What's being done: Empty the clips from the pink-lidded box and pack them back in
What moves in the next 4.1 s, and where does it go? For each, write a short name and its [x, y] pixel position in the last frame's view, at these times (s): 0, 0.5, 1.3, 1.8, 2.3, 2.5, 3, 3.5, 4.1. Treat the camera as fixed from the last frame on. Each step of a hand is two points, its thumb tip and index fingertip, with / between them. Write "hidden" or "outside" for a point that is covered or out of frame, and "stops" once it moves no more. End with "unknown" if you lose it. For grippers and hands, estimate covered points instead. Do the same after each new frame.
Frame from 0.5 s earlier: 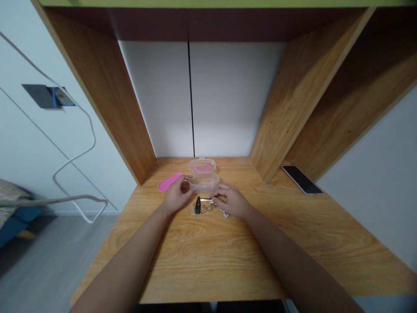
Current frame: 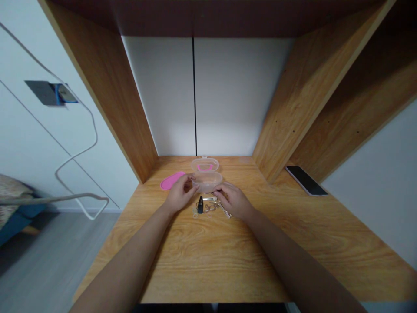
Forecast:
black snap hair clip: [210, 193] [209, 192] [209, 194] [207, 197] [217, 184] [217, 183] [217, 181] [218, 177] [213, 186]
black snap hair clip: [200, 204] [200, 204] [200, 204] [200, 204] [200, 204] [200, 202] [200, 198] [203, 182] [207, 184]
left hand: [198, 186]/[196, 180] [198, 187]/[196, 177] [199, 188]/[197, 181] [197, 185]/[195, 173] [201, 195]/[193, 194] [207, 206]/[196, 204] [199, 199]/[196, 203] [204, 183]/[204, 188] [204, 183]/[206, 182]
right hand: [216, 193]/[213, 193] [216, 193]/[213, 193] [217, 197]/[209, 200] [211, 205]/[204, 206] [221, 193]/[215, 191] [222, 192]/[216, 189] [222, 191]/[216, 188] [223, 186]/[218, 179] [222, 187]/[217, 187]

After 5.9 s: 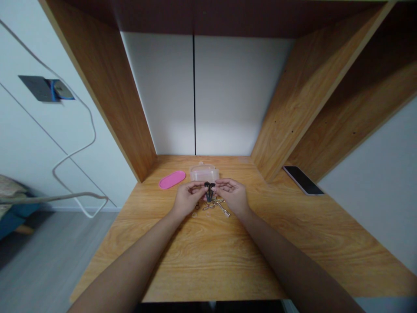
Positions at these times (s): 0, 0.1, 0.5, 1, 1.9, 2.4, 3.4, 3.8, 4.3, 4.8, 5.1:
clear plastic box with hinged lid: [205, 175] [205, 175] [205, 175] [205, 176] [210, 181] [207, 179] stops
black snap hair clip: hidden [211, 192] [208, 188] [215, 179] [213, 179] [208, 185] stops
black snap hair clip: [208, 191] [208, 192] [204, 184] [212, 179] [213, 187] [205, 188] stops
left hand: [209, 188]/[208, 184] [211, 191]/[209, 186] [207, 186]/[204, 184] [198, 182]/[191, 166] [203, 195]/[206, 186] [201, 192]/[205, 184] [195, 188]/[197, 178] [206, 203]/[205, 205] [207, 203]/[203, 204] [202, 204]/[203, 202] [203, 204]/[204, 203]

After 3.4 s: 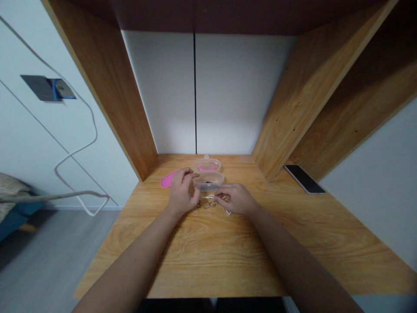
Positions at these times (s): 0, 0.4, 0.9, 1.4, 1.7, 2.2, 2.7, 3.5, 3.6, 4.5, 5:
gold looped hair clip: [210, 205] [210, 205] [210, 205] [210, 205] [210, 205] [210, 202] [209, 197] [211, 187] stops
gold bow hair clip: [220, 200] [220, 200] [221, 201] [220, 200] [219, 198] [217, 199] [216, 203] [221, 194] [222, 191] [212, 188] [212, 189]
left hand: [197, 186]/[198, 176] [207, 201]/[206, 204] [208, 201]/[204, 203] [204, 202]/[204, 200] [205, 203]/[205, 202] [213, 203]/[206, 204] [203, 193]/[198, 202] [203, 189]/[207, 189] [203, 190]/[208, 190] [208, 188]/[205, 174] [207, 183]/[202, 177]
right hand: [218, 198]/[214, 198] [224, 198]/[224, 199] [224, 204]/[224, 202] [227, 200]/[227, 202] [223, 199]/[223, 201] [215, 202]/[214, 200] [217, 209]/[217, 207] [225, 189]/[230, 197] [227, 185]/[231, 195] [217, 189]/[211, 186] [213, 192]/[214, 190]

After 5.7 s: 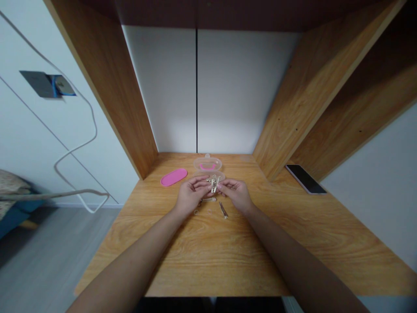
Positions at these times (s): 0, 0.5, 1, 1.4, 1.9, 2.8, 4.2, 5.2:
gold looped hair clip: [212, 184] [210, 183] [211, 183] [213, 185] [210, 184] [219, 176] [211, 183] [211, 183]
gold bow hair clip: [216, 184] [214, 185] [216, 184] [216, 183] [214, 182] [222, 174] [216, 183] [215, 183]
left hand: [213, 187]/[209, 179] [214, 189]/[209, 179] [217, 196]/[212, 183] [218, 194]/[213, 183] [213, 190]/[211, 180] [205, 184]/[204, 172] stops
right hand: [217, 186]/[217, 187] [216, 186]/[216, 188] [216, 186]/[217, 188] [216, 186]/[217, 188] [215, 188]/[217, 185] [228, 175]/[226, 173] [220, 176]/[217, 173] [224, 178]/[219, 176]

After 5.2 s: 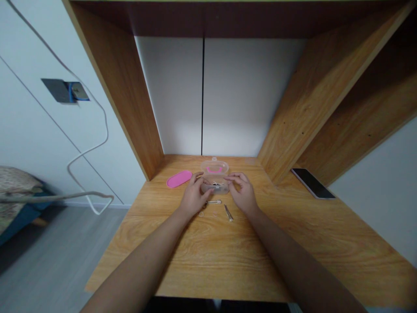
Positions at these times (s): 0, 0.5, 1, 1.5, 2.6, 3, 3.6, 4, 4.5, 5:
long gold hair clip: [214, 202] [214, 202] [216, 202] [215, 190] [215, 184] [219, 188] [218, 190] [215, 191] [218, 191] [218, 192]
long gold hair clip: [229, 213] [229, 213] [226, 209] [232, 185] [220, 192] [223, 188] [222, 192] stops
left hand: [211, 189]/[209, 185] [211, 196]/[212, 193] [216, 205]/[213, 207] [212, 195]/[212, 197] [216, 190]/[216, 183] [221, 195]/[219, 184] [222, 196]/[218, 195] [221, 195]/[218, 193] [223, 197]/[221, 195] [223, 200]/[221, 197]
right hand: [230, 181]/[224, 179] [226, 201]/[223, 201] [231, 215]/[234, 217] [233, 190]/[232, 195] [221, 195]/[222, 191] [224, 191]/[225, 182] [224, 191]/[222, 186] stops

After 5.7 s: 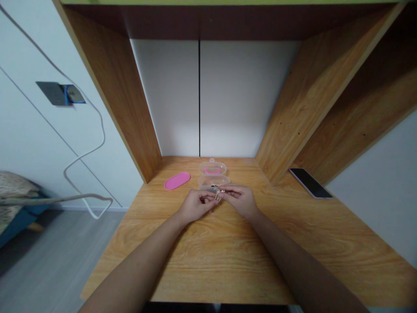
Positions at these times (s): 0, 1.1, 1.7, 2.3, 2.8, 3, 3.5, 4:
long gold hair clip: [218, 196] [215, 186] stops
long gold hair clip: [220, 194] [220, 184] stops
left hand: [220, 202]/[221, 201] [198, 182]/[202, 183] [203, 186]/[205, 184] [193, 181]/[196, 180] [189, 180]/[192, 180] [190, 180]/[192, 180] [190, 181]/[192, 181] [190, 198]/[192, 197]
right hand: [219, 194]/[218, 189] [223, 180]/[221, 176] [226, 183]/[223, 185] [214, 205]/[209, 204] [204, 221]/[201, 221] [208, 218]/[205, 219] [206, 217]/[203, 216] [213, 208]/[212, 210]

